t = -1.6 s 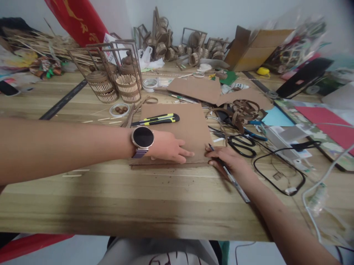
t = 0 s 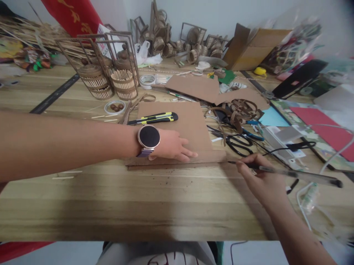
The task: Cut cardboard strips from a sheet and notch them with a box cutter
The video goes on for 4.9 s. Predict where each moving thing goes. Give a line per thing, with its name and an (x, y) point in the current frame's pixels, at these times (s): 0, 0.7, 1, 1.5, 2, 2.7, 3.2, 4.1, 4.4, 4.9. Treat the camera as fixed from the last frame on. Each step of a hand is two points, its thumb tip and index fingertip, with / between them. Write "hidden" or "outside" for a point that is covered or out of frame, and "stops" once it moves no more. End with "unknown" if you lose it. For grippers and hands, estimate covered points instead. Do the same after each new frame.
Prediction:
black and clear pen: (281, 172) (243, 167) (257, 165) (267, 176) (262, 170) (220, 176) (208, 177) (257, 174) (197, 189) (157, 177)
left hand: (154, 152)/(181, 169) (153, 150)/(180, 168) (153, 150)/(181, 167) (154, 150)/(182, 168) (154, 150)/(182, 168) (153, 151)/(180, 164) (153, 149)/(183, 162) (153, 148)/(184, 166) (154, 149)/(189, 161) (158, 146)/(188, 161)
right hand: (235, 162)/(239, 166) (211, 162)/(214, 167) (221, 160)/(225, 165) (225, 163)/(228, 169) (226, 162)/(229, 168) (191, 168)/(191, 171) (180, 168)/(181, 171) (217, 163)/(220, 167) (169, 175)/(165, 174) (138, 172)/(134, 172)

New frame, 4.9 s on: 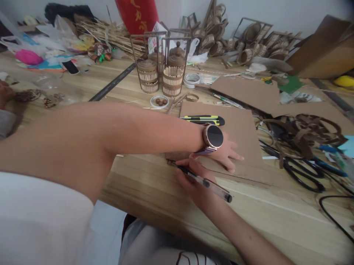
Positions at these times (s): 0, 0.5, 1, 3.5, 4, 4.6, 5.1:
black and clear pen: (201, 180) (196, 180) (262, 198) hidden hidden hidden hidden
yellow and black box cutter: (203, 120) (203, 120) (203, 120) (203, 120) (194, 120) (250, 173) (257, 180)
brown cardboard sheet with a tab: (222, 135) (222, 135) (222, 135) (222, 135) (222, 135) (222, 135) (217, 129)
left hand: (197, 148)/(228, 172) (197, 148)/(228, 173) (195, 149)/(228, 172) (199, 157)/(203, 152) (199, 156)/(204, 152) (204, 175)/(207, 154) (198, 169)/(208, 156)
right hand: (181, 169)/(176, 168) (179, 168)/(174, 167) (223, 178)/(219, 178) unknown

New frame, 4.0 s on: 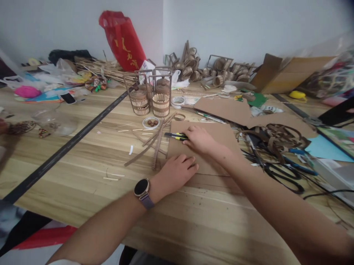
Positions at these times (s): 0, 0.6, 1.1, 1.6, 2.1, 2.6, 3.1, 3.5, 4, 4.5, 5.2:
yellow and black box cutter: (183, 137) (234, 183) (239, 188) (239, 194) (239, 196) (230, 175) (208, 178) (205, 178) (204, 178) hidden hidden
left hand: (191, 171)/(195, 167) (197, 190)/(197, 168) (191, 184)/(198, 170) (192, 180)/(196, 166) (191, 169)/(194, 162) (192, 155)/(194, 148) (203, 168)/(204, 153) (202, 169)/(204, 153) (204, 170)/(204, 153) stops
right hand: (184, 141)/(184, 138) (223, 163)/(217, 172) (229, 172)/(220, 171) (229, 182)/(221, 179) (229, 183)/(218, 176) (222, 177)/(220, 175) (210, 180)/(206, 176) (208, 179)/(208, 179) (218, 180)/(209, 182) (221, 183)/(207, 183) (222, 182)/(212, 186)

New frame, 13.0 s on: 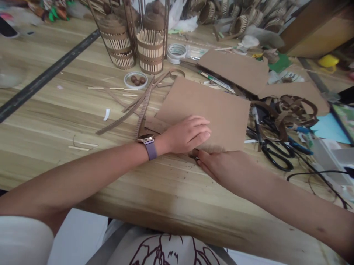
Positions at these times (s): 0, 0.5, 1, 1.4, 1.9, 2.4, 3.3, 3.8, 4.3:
yellow and black box cutter: (198, 159) (196, 158) hidden hidden hidden (262, 188) (243, 182) (232, 179) (197, 166)
brown cardboard sheet with a tab: (204, 114) (204, 114) (204, 114) (204, 114) (204, 114) (204, 114) (204, 120) (213, 126) (211, 120)
left hand: (209, 134)/(209, 135) (208, 135)/(208, 135) (203, 140)/(207, 134) (204, 141)/(208, 134) (203, 141)/(208, 135) (204, 140)/(208, 134) (163, 112)/(163, 108) (182, 157)/(184, 145) (191, 139)/(191, 133)
right hand: (203, 161)/(203, 160) (217, 163)/(200, 160) (226, 166)/(210, 166) (241, 175)/(222, 174) unknown

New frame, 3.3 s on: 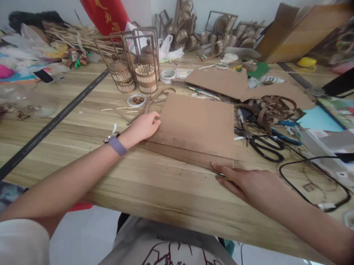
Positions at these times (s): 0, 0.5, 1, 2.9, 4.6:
yellow and black box cutter: (236, 176) (225, 174) (192, 165) hidden (207, 166)
left hand: (158, 121)/(159, 118) (177, 158)/(178, 147) (184, 141)/(184, 137) unknown

